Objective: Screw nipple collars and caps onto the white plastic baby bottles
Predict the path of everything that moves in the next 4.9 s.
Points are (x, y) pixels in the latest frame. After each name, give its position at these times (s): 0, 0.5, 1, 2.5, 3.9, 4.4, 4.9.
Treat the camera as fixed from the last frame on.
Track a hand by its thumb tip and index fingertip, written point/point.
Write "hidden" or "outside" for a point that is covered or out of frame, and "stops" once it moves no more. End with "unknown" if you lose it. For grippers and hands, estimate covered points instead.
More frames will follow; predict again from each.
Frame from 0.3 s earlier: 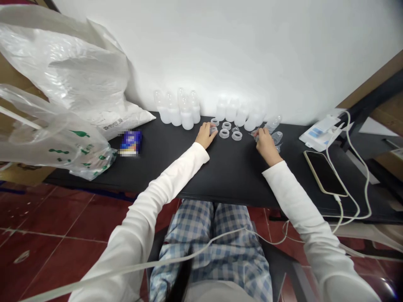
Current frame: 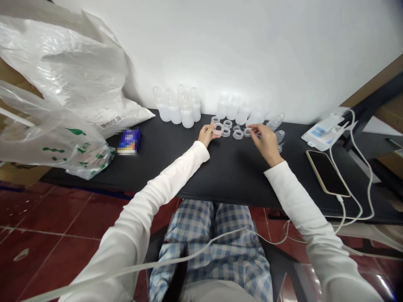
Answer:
translucent collar ring: (218, 129) (223, 131) (227, 131) stops
clear silicone nipple: (247, 132) (227, 132) stops
left hand: (215, 118)/(213, 127) (225, 124)/(219, 129) (229, 130)/(221, 130) (230, 134)/(223, 130) (227, 135)/(222, 131) (227, 132)/(222, 130) (231, 129)/(224, 132)
right hand: (249, 132)/(246, 128) (229, 130)/(229, 130) (227, 129)/(233, 126) (229, 131)/(224, 128) (225, 133)/(224, 127) (225, 131)/(223, 126) (228, 130)/(223, 128)

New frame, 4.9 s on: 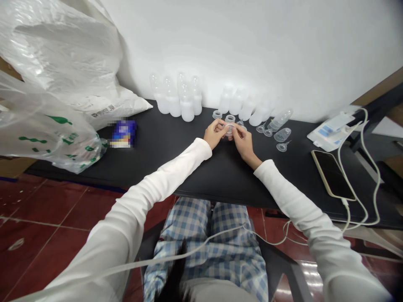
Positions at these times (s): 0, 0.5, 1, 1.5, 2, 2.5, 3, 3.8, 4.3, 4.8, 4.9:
left hand: (234, 125)/(226, 128) (232, 128)/(225, 128) (231, 130)/(225, 124) (229, 131)/(225, 126) (229, 129)/(226, 124) (232, 131)/(226, 126) (231, 130)/(227, 125) (232, 129)/(227, 126) (233, 127)/(231, 126) (234, 128)/(232, 127) (236, 130)/(233, 128)
right hand: (231, 126)/(226, 124) (227, 128)/(225, 125) (230, 128)/(227, 119) (229, 128)/(227, 124) (230, 128)/(228, 121) (228, 128)/(228, 123) (228, 128)/(228, 123) (227, 128)/(228, 123) (228, 129)/(233, 127) stops

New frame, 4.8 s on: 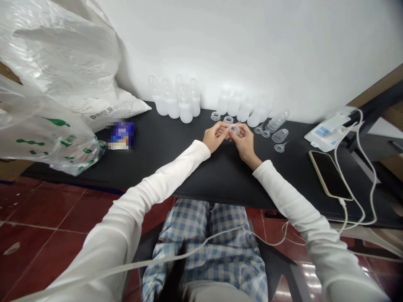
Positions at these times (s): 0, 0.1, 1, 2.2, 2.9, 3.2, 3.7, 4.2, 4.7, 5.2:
clear silicone nipple: (235, 129) (235, 129) (225, 131) (231, 130) (228, 133) (228, 133) (228, 131) (228, 131) (229, 128) (234, 129)
left hand: (232, 129)/(230, 128) (233, 131)/(231, 129) (224, 133)/(227, 127) (233, 131)/(229, 128) (232, 129)/(225, 130) (232, 130)/(226, 131) (227, 130)/(225, 127) (226, 132)/(223, 128) (227, 129)/(225, 126) (232, 130)/(228, 128)
right hand: (226, 129)/(232, 128) (227, 129)/(232, 128) (236, 124)/(235, 126) (231, 127)/(238, 130) (229, 129)/(231, 128) stops

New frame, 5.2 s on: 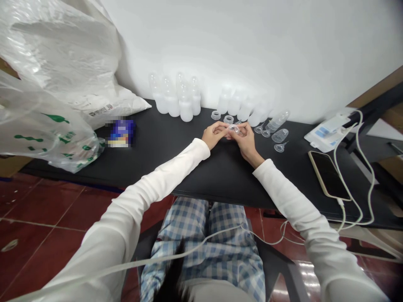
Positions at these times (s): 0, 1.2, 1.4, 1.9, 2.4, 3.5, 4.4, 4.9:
right hand: (227, 130)/(236, 129) (230, 129)/(237, 129) (230, 130)/(236, 129) (228, 132)/(234, 129) (227, 131)/(234, 129) (227, 130)/(227, 127) (225, 128)/(225, 125) (226, 131)/(224, 122)

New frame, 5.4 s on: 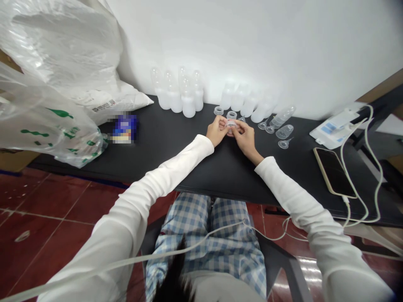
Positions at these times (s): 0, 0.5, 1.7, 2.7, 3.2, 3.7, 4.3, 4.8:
translucent collar ring: (230, 123) (231, 122) (234, 121) (231, 121) (240, 121) (249, 117) (239, 119) (235, 129)
clear silicone nipple: (230, 124) (231, 123) (234, 123) (227, 120) (245, 122) (254, 117) (244, 120) (241, 128)
white plastic baby bottle: (226, 99) (226, 99) (226, 99) (226, 99) (226, 95) (229, 102) (223, 122) (221, 128)
left hand: (231, 127)/(226, 123) (231, 127)/(226, 121) (232, 127)/(228, 120) (231, 126)/(233, 112) (231, 101)/(223, 91) (234, 110)/(227, 93) (228, 131)/(224, 112) (222, 122)/(224, 124)
right hand: (228, 125)/(227, 120) (232, 123)/(228, 117) (237, 122)/(234, 117) (232, 125)/(234, 119) (243, 119)/(244, 120) (254, 116)/(251, 113) (242, 124)/(242, 118) (237, 131)/(238, 131)

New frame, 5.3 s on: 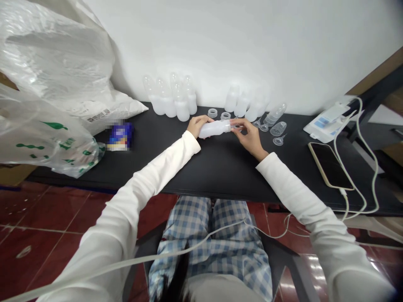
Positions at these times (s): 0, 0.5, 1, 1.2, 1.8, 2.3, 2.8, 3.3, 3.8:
white plastic baby bottle: (213, 129) (218, 132) (216, 127) (217, 130) (220, 124) (214, 122) (215, 124) (215, 129) (216, 134)
clear dome bottle cap: (278, 128) (278, 128) (278, 128) (278, 128) (278, 128) (281, 124) (242, 121) (237, 127) (238, 130)
left hand: (210, 116)/(214, 123) (222, 134)/(222, 124) (219, 134)/(220, 119) (220, 138)/(223, 122) (220, 132)/(222, 120) (217, 129)/(214, 114) (219, 131)/(216, 117) (222, 135)/(218, 127) (226, 129)/(221, 132)
right hand: (231, 128)/(230, 125) (236, 123)/(237, 136) (229, 132)/(230, 123) (229, 131)/(234, 131) (238, 120)/(237, 130) (270, 118)/(280, 121) (243, 118)/(243, 114) (236, 126)/(236, 122) (234, 125)/(237, 126)

